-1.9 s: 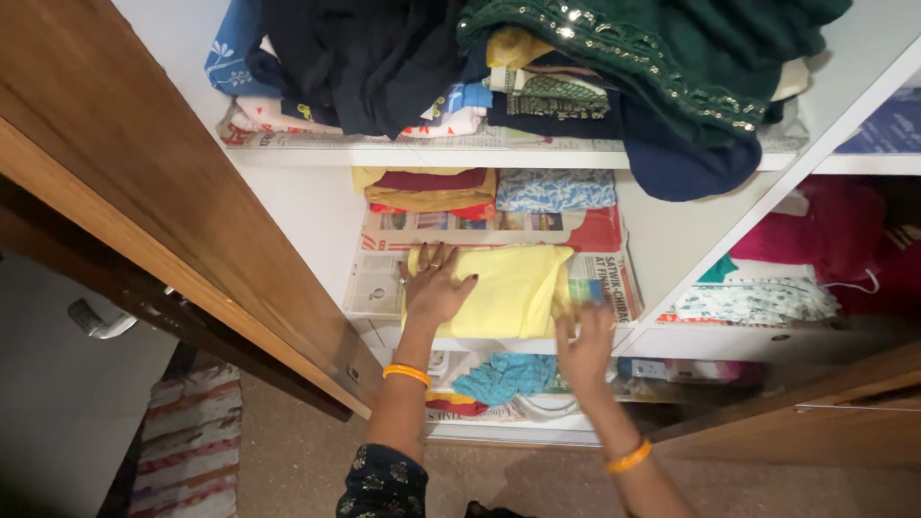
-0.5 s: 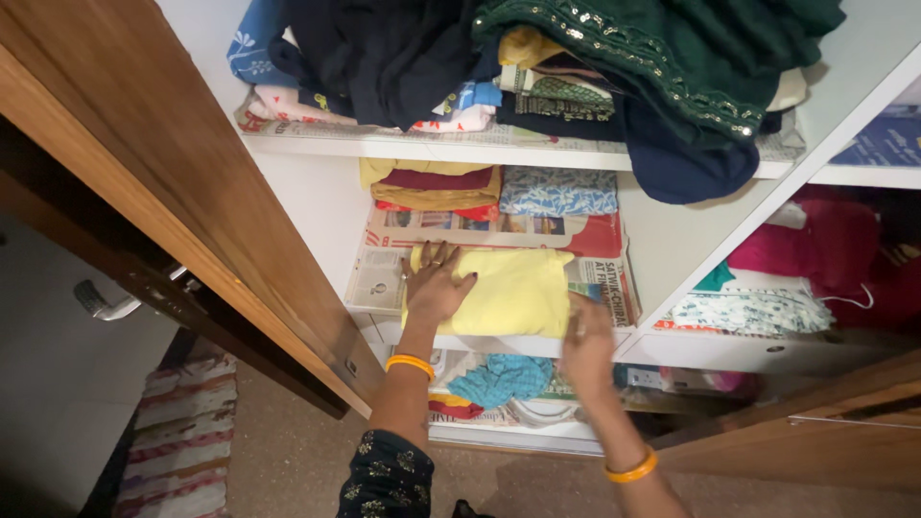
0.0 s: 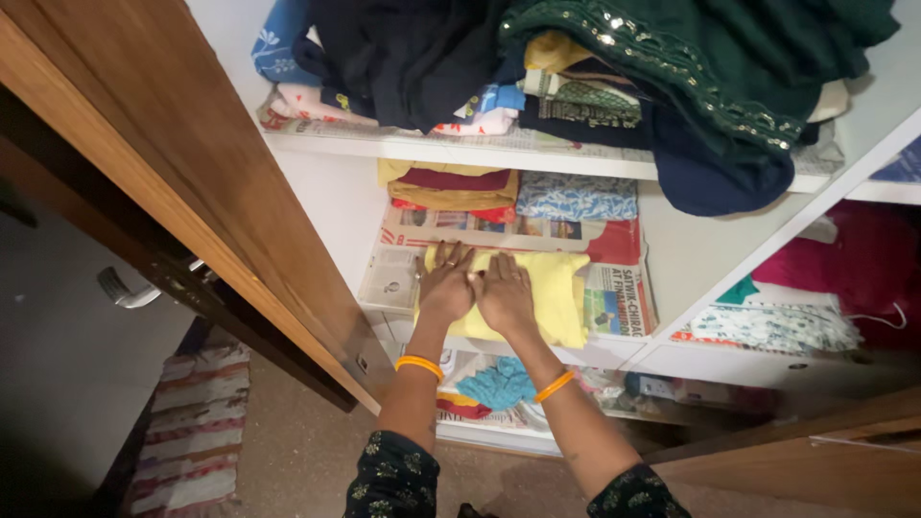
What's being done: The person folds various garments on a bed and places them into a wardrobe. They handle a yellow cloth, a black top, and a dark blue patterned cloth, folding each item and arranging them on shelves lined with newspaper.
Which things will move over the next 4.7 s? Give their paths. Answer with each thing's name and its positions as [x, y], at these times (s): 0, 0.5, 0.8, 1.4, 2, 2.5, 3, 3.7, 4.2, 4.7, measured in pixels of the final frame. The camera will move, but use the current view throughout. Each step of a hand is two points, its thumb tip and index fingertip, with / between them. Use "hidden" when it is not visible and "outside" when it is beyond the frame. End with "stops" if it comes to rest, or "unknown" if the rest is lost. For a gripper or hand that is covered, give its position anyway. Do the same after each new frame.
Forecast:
yellow cloth: [507, 295] [503, 296] [498, 296] [506, 299] [514, 267] [528, 277] [517, 279] [524, 282] stops
left hand: [475, 278]/[470, 251] [476, 275]/[469, 250] [450, 269]/[424, 251] [458, 273]/[460, 273] [440, 276]/[457, 277] [469, 263]/[476, 247] [504, 289]/[490, 246] [517, 294]/[490, 249] [513, 284]/[497, 250] [507, 295]/[494, 250]
right hand: [471, 277]/[494, 258] [522, 282]/[542, 256] [533, 285]/[582, 264] [543, 287]/[541, 278] [565, 287]/[556, 280] [603, 278]/[580, 262] [544, 253]/[518, 228] [589, 276]/[579, 272] [621, 289]/[608, 278] [490, 255]/[501, 230]

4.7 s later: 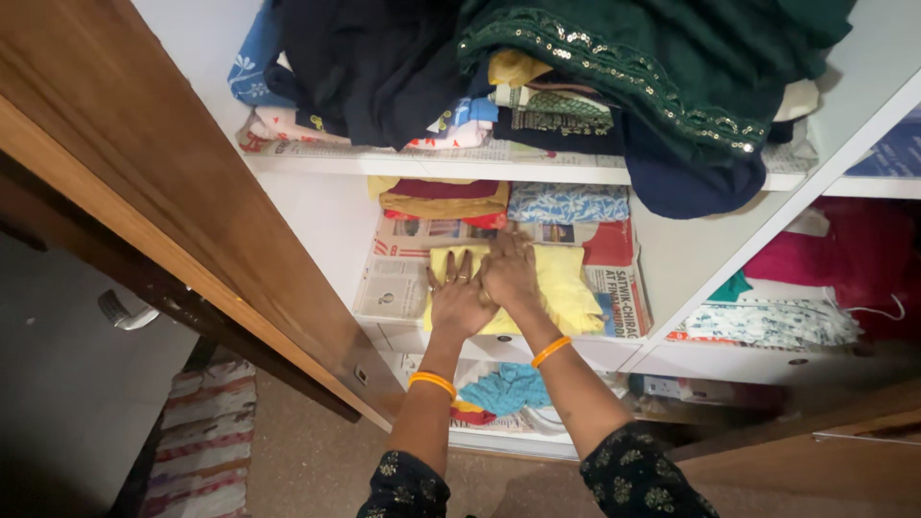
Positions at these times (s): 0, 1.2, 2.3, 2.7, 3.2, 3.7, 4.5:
yellow cloth: [515, 289] [513, 288] [528, 274] [517, 291] [509, 297] [500, 296] [502, 294]
left hand: [500, 300]/[486, 256] [500, 316]/[480, 276] [454, 252]/[450, 240] [447, 249]/[436, 234] [443, 298]/[434, 296] [458, 322]/[451, 293] [450, 315]/[443, 276]
right hand: [483, 261]/[493, 235] [524, 318]/[546, 287] [594, 255]/[601, 235] [574, 250]/[584, 239] [562, 288]/[571, 295] [544, 310]/[554, 285] [548, 299]/[557, 275]

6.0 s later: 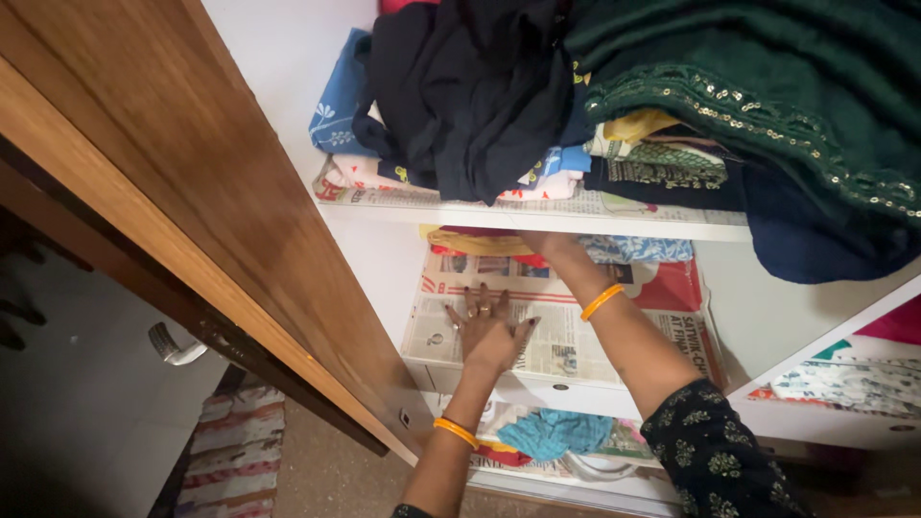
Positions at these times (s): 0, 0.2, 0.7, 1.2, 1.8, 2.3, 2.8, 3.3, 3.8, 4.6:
left hand: [535, 323]/[503, 291] [532, 325]/[501, 292] [528, 323]/[502, 294] [511, 325]/[497, 300] [514, 324]/[492, 291] [481, 329]/[452, 302] [462, 365]/[438, 341] [538, 404]/[543, 365] [476, 403]/[462, 359] [493, 453]/[481, 396]
right hand: [511, 210]/[520, 201] [502, 218]/[505, 217] [500, 219]/[498, 219] [503, 305]/[503, 267] [636, 323]/[671, 300] [654, 352]/[684, 329] [656, 398]/[690, 376] [577, 400]/[574, 359] [655, 413]/[665, 375] [666, 499]/[727, 476]

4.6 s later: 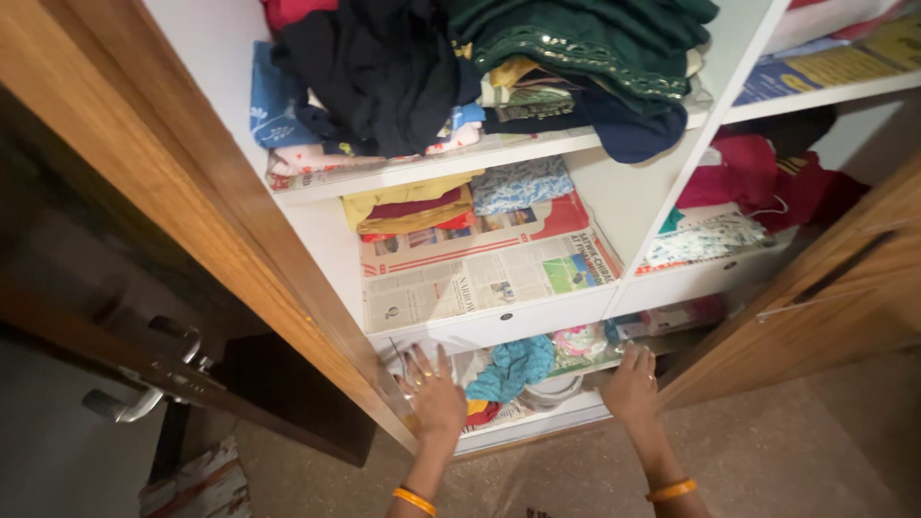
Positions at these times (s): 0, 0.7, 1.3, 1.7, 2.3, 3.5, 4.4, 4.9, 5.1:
dark blue patterned cloth: [343, 145] [343, 145] [343, 145] [343, 145] [343, 145] [342, 117] [375, 21] [509, 209] [539, 266]
black top with white print: [377, 75] [377, 75] [377, 75] [377, 75] [377, 75] [344, 47] outside [396, 226] [447, 274]
left hand: [460, 388]/[436, 344] [576, 398]/[569, 347] [546, 392]/[525, 347] [529, 402]/[506, 358] [494, 382]/[468, 339] [413, 204]/[360, 159] [388, 198]/[366, 154] [400, 196]/[370, 154] [392, 195]/[366, 157]
right hand: [599, 376]/[632, 340] [613, 423]/[640, 382] [587, 410]/[594, 360] [558, 411]/[555, 360] [450, 292]/[444, 232] [340, 126]/[335, 49] [417, 34]/outside [540, 161]/[557, 122] [569, 233]/[566, 202]

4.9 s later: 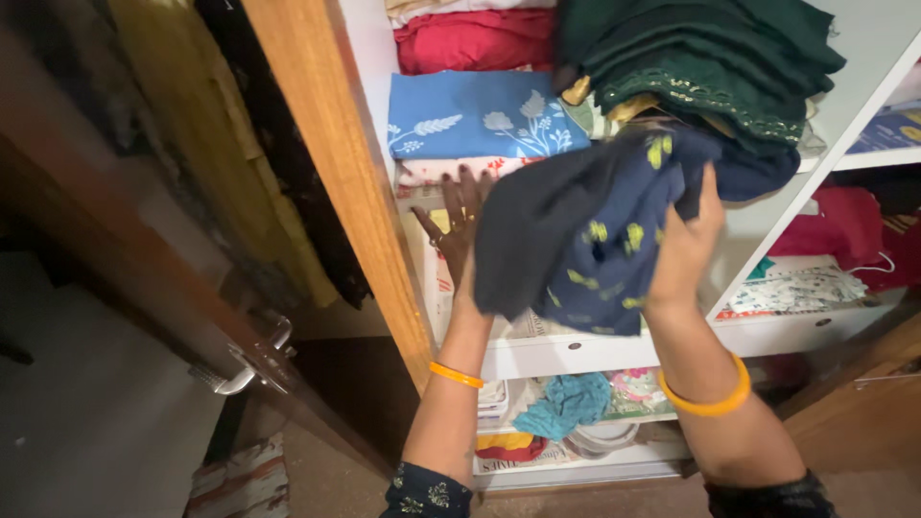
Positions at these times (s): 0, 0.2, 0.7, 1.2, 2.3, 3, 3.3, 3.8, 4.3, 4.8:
dark blue patterned cloth: [622, 230] [638, 291] [569, 305] [570, 298] [604, 302] [562, 323] [551, 337] [570, 320] [582, 318] [580, 291]
black top with white print: [530, 230] [562, 283] [526, 271] [535, 263] [617, 295] stops
left hand: [505, 212]/[485, 171] [497, 210]/[480, 174] [497, 212]/[484, 178] [545, 252]/[533, 220] [612, 297]/[601, 276] [534, 306]/[546, 295] [533, 324]/[550, 311] [515, 308]/[538, 299] [540, 318]/[524, 304] [526, 288]/[508, 273]
right hand: [661, 186]/[680, 151] [676, 260]/[675, 230] [605, 276]/[595, 270] [608, 291]/[604, 287] [632, 300]/[627, 280] [637, 300]/[632, 282] [608, 307]/[588, 304] [621, 292]/[619, 283] [629, 294]/[630, 285] [641, 278]/[641, 266]

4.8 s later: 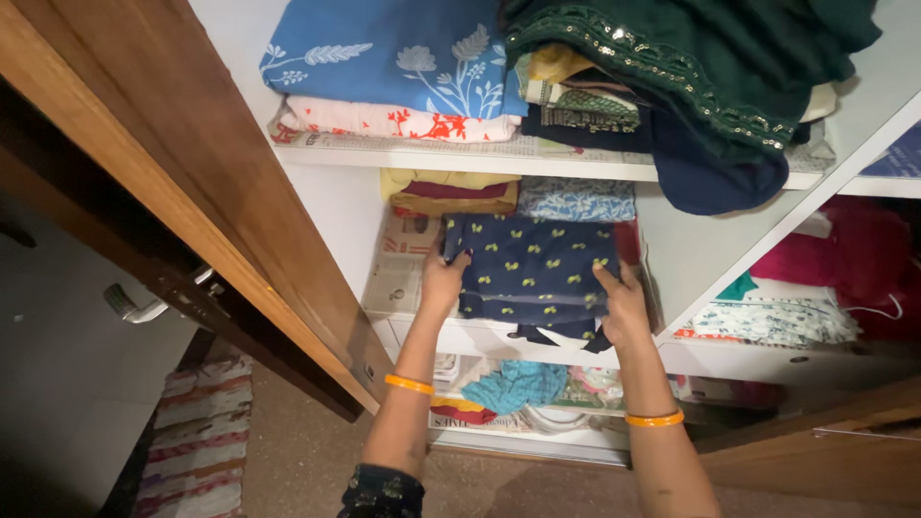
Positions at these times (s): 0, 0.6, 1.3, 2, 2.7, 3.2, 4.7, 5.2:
dark blue patterned cloth: [532, 269] [529, 281] [480, 274] [454, 276] [452, 276] [450, 278] [557, 291] [560, 287]
left hand: [468, 259]/[453, 240] [541, 318]/[534, 274] [426, 273]/[437, 257] [414, 285]/[402, 255] [502, 300]/[469, 261] [499, 344]/[480, 302] [489, 284]/[487, 254] [494, 283]/[476, 256]
right hand: [597, 267]/[603, 252] [592, 285]/[600, 276] [474, 262]/[484, 236] [524, 279]/[518, 268] [515, 279]/[516, 270] [466, 263]/[482, 252] [582, 294]/[587, 281] [586, 281]/[592, 268]

